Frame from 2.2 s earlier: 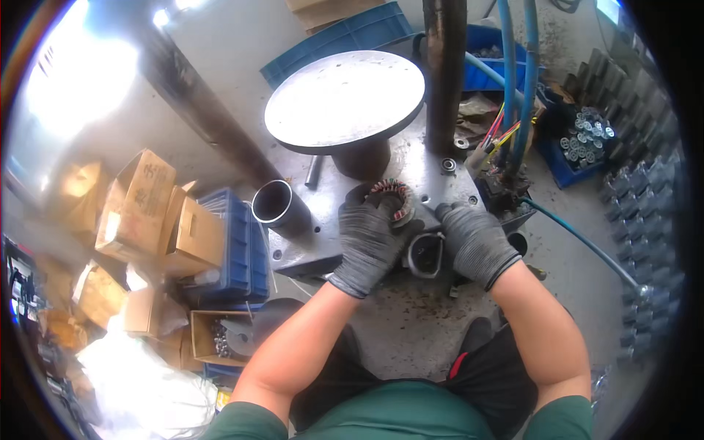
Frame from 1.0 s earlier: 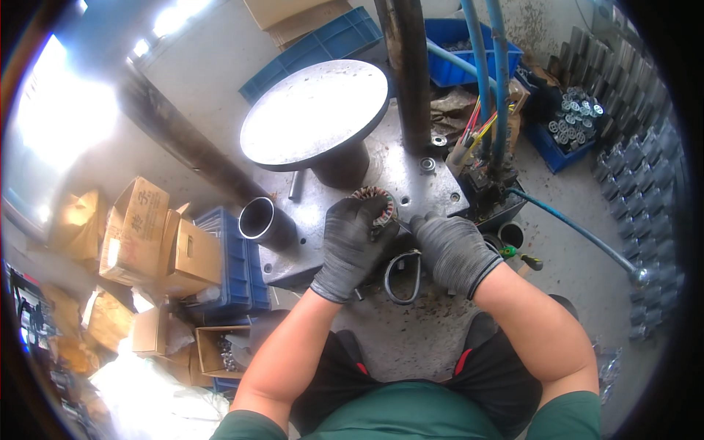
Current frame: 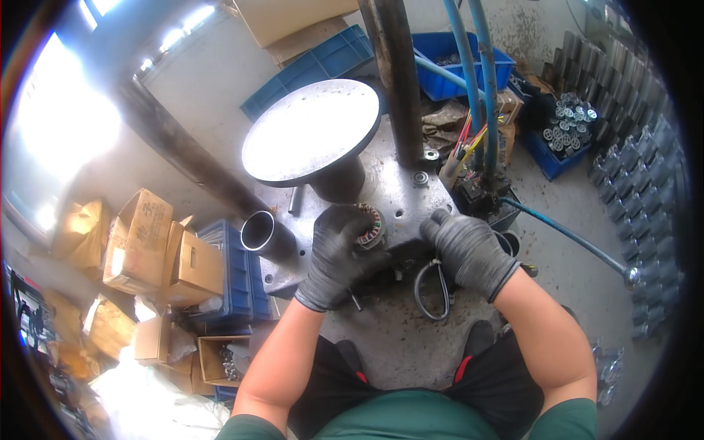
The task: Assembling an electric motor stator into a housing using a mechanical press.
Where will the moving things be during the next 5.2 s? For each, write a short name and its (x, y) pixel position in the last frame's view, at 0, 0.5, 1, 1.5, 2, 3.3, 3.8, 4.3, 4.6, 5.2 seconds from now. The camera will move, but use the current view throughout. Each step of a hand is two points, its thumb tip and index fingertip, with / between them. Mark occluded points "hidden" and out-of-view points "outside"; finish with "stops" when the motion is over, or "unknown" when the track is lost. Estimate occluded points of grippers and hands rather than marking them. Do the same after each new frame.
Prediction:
copper-wound motor stator: (363, 227) (361, 227) (361, 227) (361, 227) (373, 217) hidden hidden (423, 224) (424, 228) (494, 262)
large black-handled scissors: (429, 268) (464, 302) (465, 222) (420, 188) hidden hidden hidden hidden (417, 188) (417, 188)
finned aluminium motor housing: hidden hidden hidden hidden hidden outside outside outside outside (247, 316)
left hand: (380, 246)/(374, 217) (409, 295)/(422, 273) (410, 295)/(417, 277) (409, 301)/(408, 278) (261, 318)/(245, 303) outside outside outside (266, 425)/(263, 422) (260, 344)/(243, 347)
right hand: (447, 248)/(433, 229) (450, 301)/(423, 285) (457, 207)/(436, 187) (417, 188)/(406, 161) (383, 242)/(369, 195) unknown

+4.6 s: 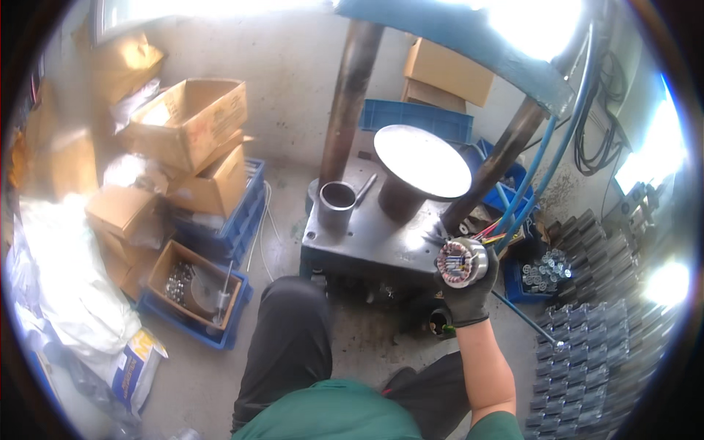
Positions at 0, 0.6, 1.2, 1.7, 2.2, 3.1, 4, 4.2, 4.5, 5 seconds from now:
copper-wound motor stator: (461, 262) (498, 292) (470, 271) (425, 237) (433, 241) (433, 257) (482, 113) stops
finned aluminium motor housing: (222, 429) (361, 248) (422, 247) (409, 247) (413, 249) (414, 260) (462, 143) stops
hollow steel pressing sleeve: (337, 205) (337, 205) (337, 205) (337, 205) (337, 205) (337, 205) (337, 205) (337, 205) (312, 203) (389, 152)
left hand: (166, 362)/(163, 357) (306, 279)/(309, 272) (405, 281)/(392, 219) (428, 276)/(399, 220) (428, 275)/(405, 221) (404, 285)/(397, 249) (431, 133)/(403, 110) (380, 148)/(343, 109) (317, 210)/(300, 199) (403, 158)/(383, 135)
right hand: (493, 249)/(466, 239) (503, 276)/(475, 266) (489, 277)/(475, 253) (430, 248)/(440, 219) (440, 252)/(445, 222) (410, 286)/(438, 243) (419, 292)/(434, 267) (430, 296)/(444, 271) (420, 297)/(429, 271) (417, 298)/(426, 276)

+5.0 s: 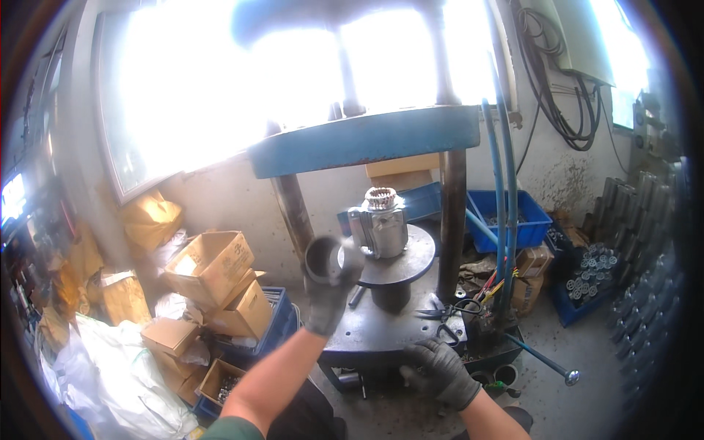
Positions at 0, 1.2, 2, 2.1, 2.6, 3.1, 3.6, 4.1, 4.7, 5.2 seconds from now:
finned aluminium motor housing: (382, 231) (382, 231) (374, 232) (375, 231) (364, 231) stops
hollow steel pressing sleeve: (329, 264) (378, 184) stops
blue press lever with metal knob: (538, 353) (538, 353) (522, 348) (520, 352) (517, 369) (520, 368) (517, 363) (516, 359) (520, 366) (516, 359)
left hand: (353, 260)/(337, 247) (397, 202)/(366, 187) (393, 217)/(350, 193) (393, 226)/(345, 202) (390, 222)/(351, 206) (392, 226)/(354, 205) (393, 226)/(361, 206) (392, 226)/(361, 209) stops
right hand: (404, 373)/(405, 352) (401, 372)/(402, 354) (535, 384)/(543, 367) (527, 400)/(534, 380) (529, 418)/(539, 416) (534, 415)/(543, 414) (542, 406)/(540, 404) (549, 396)/(547, 393) (541, 414)/(543, 412) (545, 405)/(543, 398)

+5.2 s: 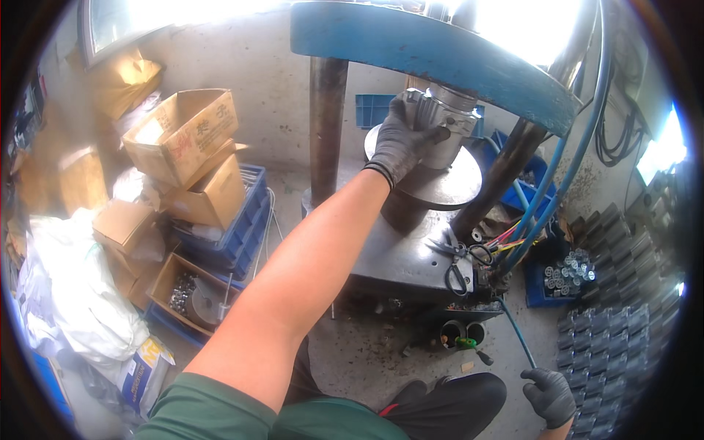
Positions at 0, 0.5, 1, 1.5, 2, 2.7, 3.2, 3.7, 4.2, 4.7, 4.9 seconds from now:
blue press lever with metal knob: (519, 335) (518, 336) (519, 336) (519, 336) (520, 333) (520, 333) (548, 306) (542, 277) (554, 280) stops
left hand: (440, 134)/(410, 103) (447, 135)/(408, 106) (449, 135)/(411, 108) (448, 135)/(408, 108) (447, 133)/(410, 108) (447, 134)/(410, 108) (444, 131)/(402, 103) (411, 127)/(385, 77) (447, 127)/(438, 103) (463, 107)/(453, 94) (457, 95)/(453, 92)
right hand: (525, 391)/(524, 383) (527, 391)/(521, 382) (526, 392)/(521, 384) (527, 393)/(519, 385) (538, 385)/(531, 375) (538, 383)/(531, 372) (607, 282)/(609, 276) (596, 220)/(597, 219) (585, 224)/(601, 215) (583, 210)/(594, 211) (581, 222)/(592, 223)

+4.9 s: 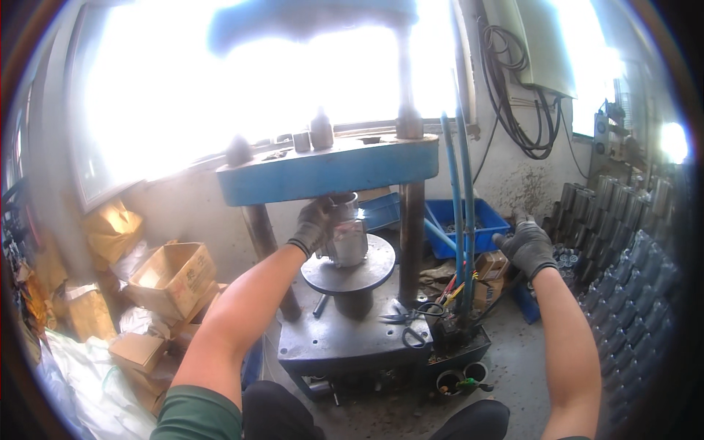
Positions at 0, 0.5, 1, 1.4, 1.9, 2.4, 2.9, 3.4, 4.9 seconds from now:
finned aluminium motor housing: (345, 241) (345, 241) (345, 241) (345, 241) (345, 241) (356, 233) (395, 317) (517, 433) hidden
hollow steel pressing sleeve: (342, 206) (337, 200) (364, 280) (292, 327) stops
blue press lever with metal knob: (502, 295) (498, 297) (495, 306) (509, 332) (508, 348) stops
left hand: (348, 202)/(349, 199) (333, 183)/(331, 184) (349, 291)/(345, 278) (300, 332)/(290, 328) (389, 364)/(386, 351) (410, 386)/(412, 373) (392, 393)/(396, 383) (364, 415)/(369, 403) (345, 419)/(345, 410)
right hand: (499, 234)/(516, 226) (508, 234)/(513, 236) (518, 235)/(523, 238) (542, 313)/(540, 306) (409, 290)/(411, 280) (373, 206)/(374, 221) (434, 336)/(423, 317) outside/(530, 434) outside

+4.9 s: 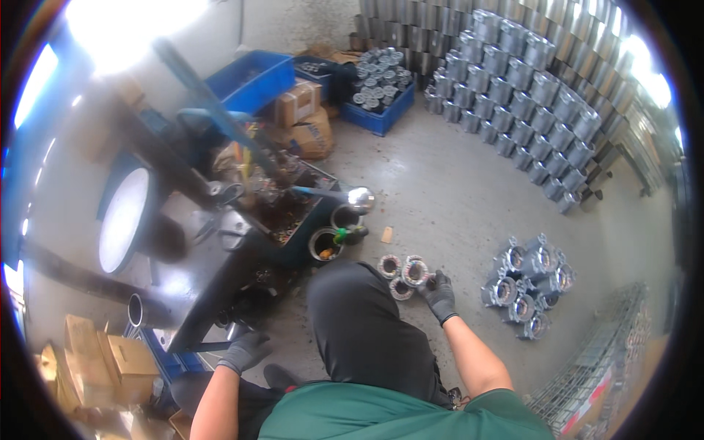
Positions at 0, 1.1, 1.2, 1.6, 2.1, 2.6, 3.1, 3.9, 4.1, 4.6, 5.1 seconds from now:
large black-handled scissors: (225, 214) (225, 214) (225, 214) (217, 214) (236, 210) (228, 217) (212, 222) (250, 291) (248, 293) stops
copper-wound motor stator: (416, 272) (281, 252) (241, 264) (201, 259) (200, 267) (198, 267) (190, 272) (195, 268) stops
left hand: (271, 348)/(266, 338) (250, 291)/(239, 269) (231, 289)/(208, 266) (213, 270)/(182, 259) (217, 271)/(180, 265) (213, 272)/(185, 262) (207, 273)/(186, 260) (217, 277)/(195, 260) (219, 275)/(199, 264) (222, 275)/(203, 265) (217, 278)/(198, 267)
right hand: (420, 285)/(437, 269) (278, 250)/(269, 223) (244, 257)/(236, 229) (204, 236)/(207, 221) (240, 215)/(219, 216) (231, 220)/(212, 214) (205, 216)/(194, 198) (257, 282)/(231, 264) (252, 280)/(234, 268) (250, 277)/(236, 267) (246, 278)/(233, 269)

